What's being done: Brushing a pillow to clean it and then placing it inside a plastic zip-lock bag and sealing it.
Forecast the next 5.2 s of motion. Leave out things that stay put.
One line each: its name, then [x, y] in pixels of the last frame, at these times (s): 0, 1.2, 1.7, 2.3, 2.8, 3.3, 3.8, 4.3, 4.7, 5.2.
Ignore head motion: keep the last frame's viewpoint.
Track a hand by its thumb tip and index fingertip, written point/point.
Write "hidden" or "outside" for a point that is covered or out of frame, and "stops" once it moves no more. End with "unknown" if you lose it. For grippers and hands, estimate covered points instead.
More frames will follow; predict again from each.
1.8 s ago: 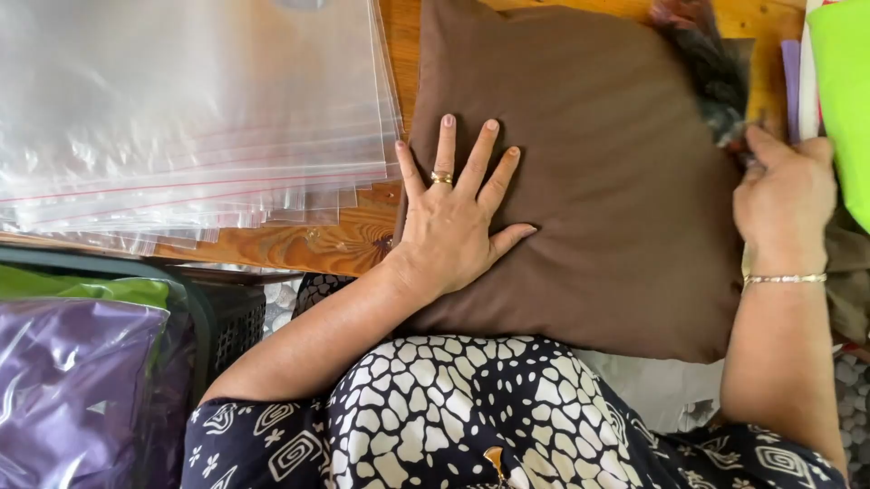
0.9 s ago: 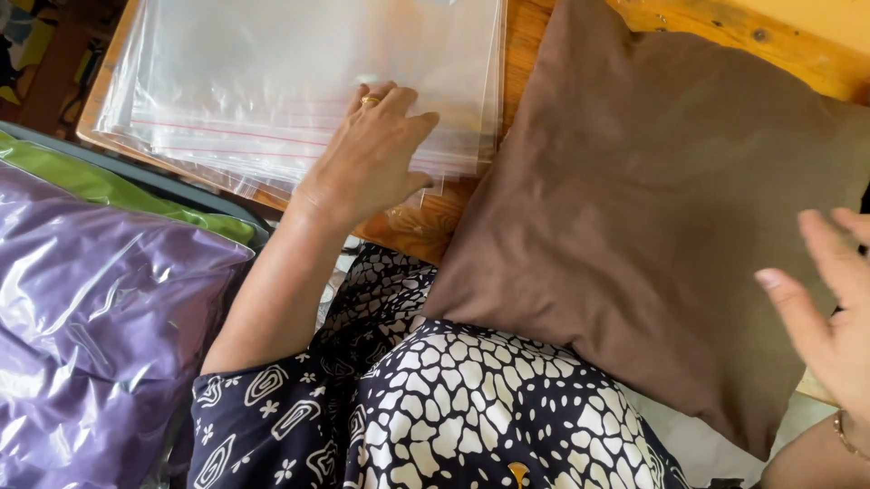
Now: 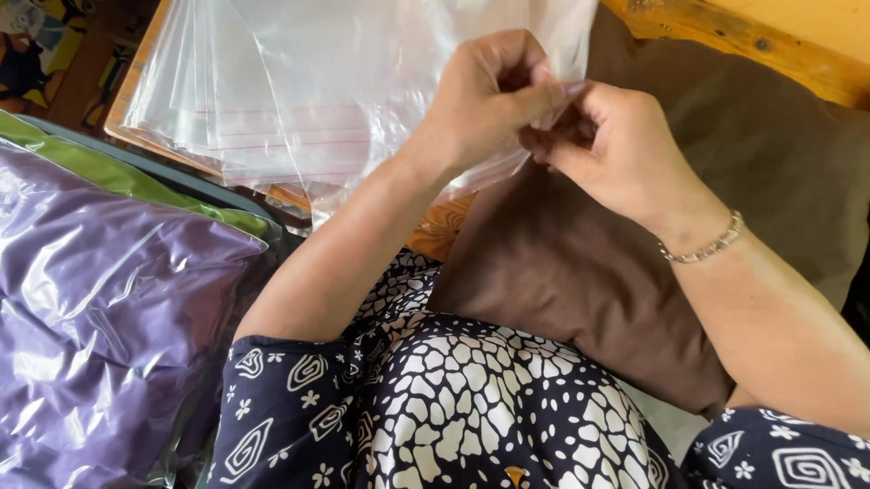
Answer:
brown pillow: [652, 231] [652, 231] [652, 231] [676, 227] [789, 189] [808, 207] [760, 216] [742, 205] [727, 194] [752, 211]
clear zip-lock bag: [428, 88] [558, 68] [575, 64] [548, 66] [583, 58] [639, 81] [578, 61] [513, 71] [582, 93] [699, 92]
left hand: [579, 85]/[541, 96] [534, 96]/[547, 111] [583, 47]/[567, 9] [598, 187]/[583, 122] [575, 124]/[551, 128] [689, 79]/[653, 94] [701, 103]/[710, 107] [722, 149]/[751, 109] [761, 213]/[776, 204] [734, 193]/[694, 172]
right hand: [524, 142]/[541, 136] [608, 136]/[616, 86] [736, 92]/[814, 18] [628, 231]/[702, 193] [802, 219]/outside outside [686, 228]/[637, 204] [664, 192]/[735, 111] [746, 155]/[813, 109] [833, 165]/outside

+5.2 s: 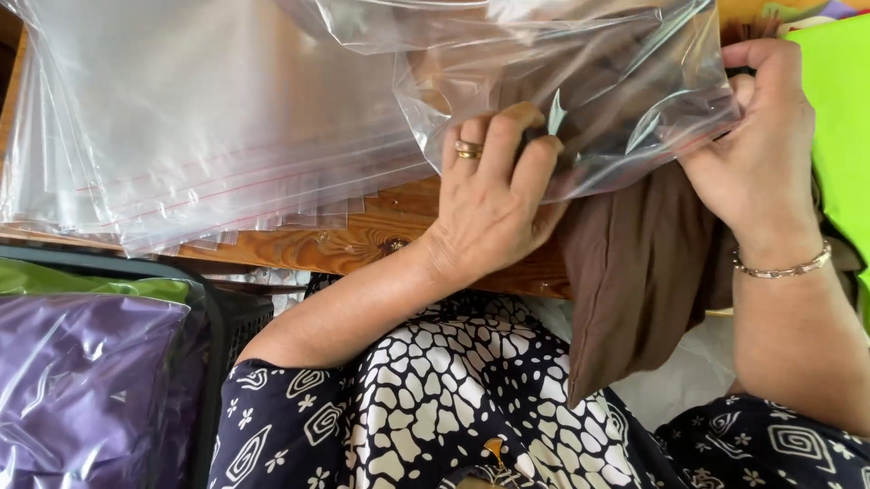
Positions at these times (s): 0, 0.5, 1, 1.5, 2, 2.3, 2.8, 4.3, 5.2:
brown pillow: [618, 170] [586, 183] [560, 191] [552, 160] [570, 149] [529, 143] [529, 159] [518, 148] [479, 123]
clear zip-lock bag: [530, 82] [484, 97] [491, 117] [469, 112] [445, 92] [438, 92] [457, 116] [515, 144] [505, 140]
left hand: [580, 163]/[544, 151] [647, 254]/[614, 191] [637, 204]/[645, 113] [641, 206]/[645, 118] [590, 136]/[574, 76] [586, 118]/[573, 71] [667, 138]/[645, 39] [670, 203]/[670, 121] [645, 215]/[645, 129]
right hand: [668, 117]/[725, 70] [626, 161]/[698, 46] [587, 276]/[630, 211] [632, 181]/[626, 129] [684, 209]/[723, 230] [582, 257]/[625, 225] [654, 275]/[652, 288] [639, 205]/[663, 174] [588, 192]/[581, 151]

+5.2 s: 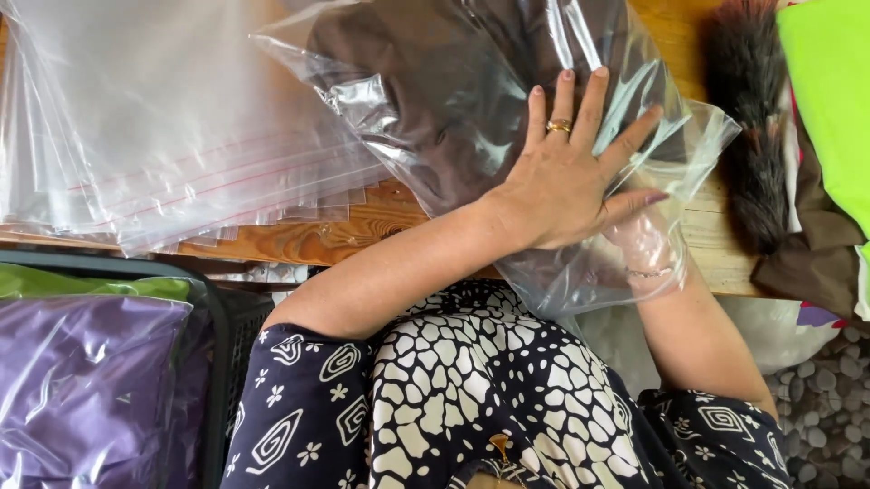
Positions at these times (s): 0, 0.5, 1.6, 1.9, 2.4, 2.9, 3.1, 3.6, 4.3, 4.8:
brown pillow: [489, 102] [496, 95] [547, 137] [534, 147] [539, 134] [548, 141] [541, 141] [536, 138] [526, 150] [533, 151]
clear zip-lock bag: [510, 122] [516, 101] [559, 144] [553, 149] [557, 143] [568, 144] [560, 151] [563, 141] [557, 158] [552, 158]
left hand: [656, 193]/[654, 105] [624, 143]/[616, 68] [536, 109]/[503, 29] [535, 113]/[504, 37] [577, 151]/[569, 63] [574, 153]/[559, 75] [577, 157]/[566, 76] [571, 155]/[559, 74] [629, 220]/[632, 125] [627, 210]/[616, 122]
right hand: [595, 173]/[587, 131] [609, 178]/[630, 129] [645, 250]/[642, 189] [634, 269]/[638, 276] [653, 178]/[650, 152] [717, 150]/[726, 126] [716, 127]/[728, 109] [735, 124]/[748, 90] [809, 212]/[743, 136] [655, 298]/[642, 279]

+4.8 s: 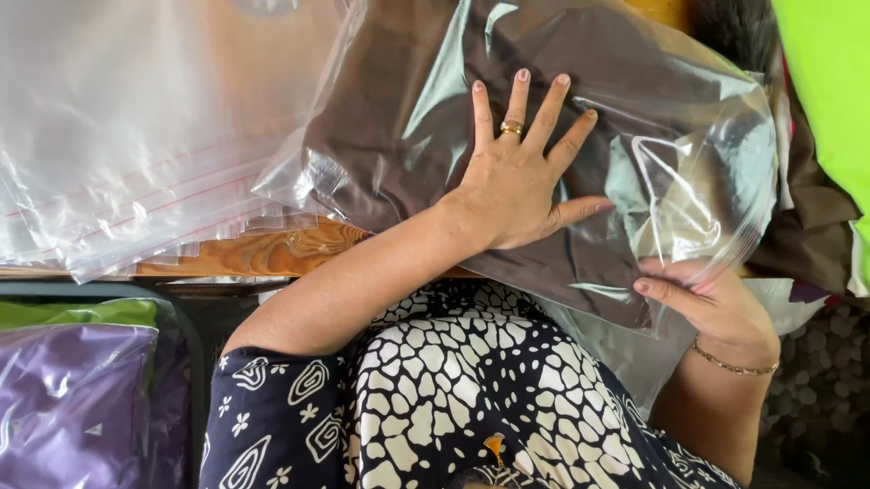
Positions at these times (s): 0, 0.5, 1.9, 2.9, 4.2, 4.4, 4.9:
brown pillow: [510, 143] [530, 143] [432, 119] [422, 108] [406, 105] stops
clear zip-lock bag: [530, 149] [536, 143] [440, 119] [429, 108] [414, 106] stops
left hand: [609, 206]/[595, 110] [414, 109]/[425, 78] outside [495, 1]/outside [495, 17]/outside [490, 6]/outside [489, 18]/outside
right hand: [643, 289]/[630, 269] [632, 256]/[630, 244] [498, 73]/[554, 5] [476, 81]/[523, 13] outside outside outside

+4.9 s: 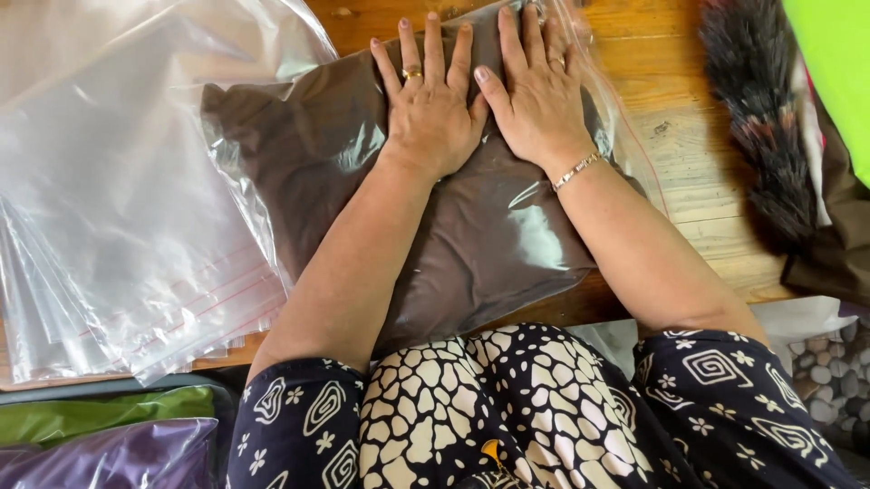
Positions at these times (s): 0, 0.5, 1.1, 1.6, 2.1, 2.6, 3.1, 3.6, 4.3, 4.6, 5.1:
brown pillow: [415, 177] [416, 179] [413, 177] [429, 183] [434, 188] [439, 197] [408, 203] [414, 199] [412, 202] [406, 203] [401, 200]
clear zip-lock bag: [421, 177] [423, 179] [420, 177] [435, 183] [441, 188] [445, 197] [415, 202] stops
left hand: [486, 86]/[465, 25] [487, 86]/[465, 29] [493, 84]/[464, 24] [492, 79]/[461, 22] [498, 76]/[463, 18] [566, 119]/[561, 76] [516, 211]/[536, 191] [583, 122]/[539, 53] [572, 114]/[552, 41] [563, 116]/[551, 59] [569, 123]/[544, 71]
right hand: [480, 70]/[504, 10] [482, 71]/[502, 14] [496, 65]/[519, 12] [440, 267]/[459, 179] [455, 268]/[460, 189] [614, 109]/[631, 106] [570, 138]/[602, 146] [600, 135]/[594, 136] [599, 61]/[518, 55] [570, 90]/[538, 77] [572, 88]/[577, 104]

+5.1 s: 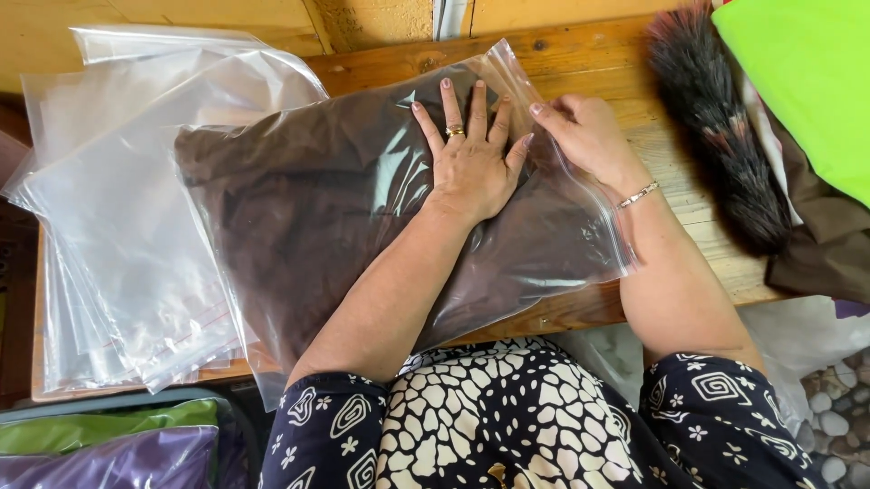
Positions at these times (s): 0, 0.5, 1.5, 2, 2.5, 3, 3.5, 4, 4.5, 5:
brown pillow: [387, 217] [390, 210] [383, 218] [385, 216] [383, 213] [383, 216] [380, 213] [381, 215] [379, 215] [367, 216]
clear zip-lock bag: [401, 217] [403, 211] [396, 217] [398, 215] [395, 212] [396, 215] [392, 212] [393, 214] [391, 214] [379, 215]
left hand: [527, 138]/[506, 98] [527, 147]/[503, 103] [528, 146]/[499, 102] [528, 150]/[497, 102] [526, 152]/[498, 105] [529, 153]/[498, 107] [529, 154]/[499, 105] [531, 155]/[499, 106] [523, 128]/[499, 94] [502, 117]/[480, 130]
right hand: [530, 110]/[541, 125] [524, 133]/[531, 124] [543, 91]/[538, 112] [528, 125]/[541, 131] [532, 130]/[533, 124] [533, 122]/[534, 136] [518, 116]/[522, 125] [523, 110]/[531, 131] [525, 116]/[524, 126] [524, 106]/[507, 105]

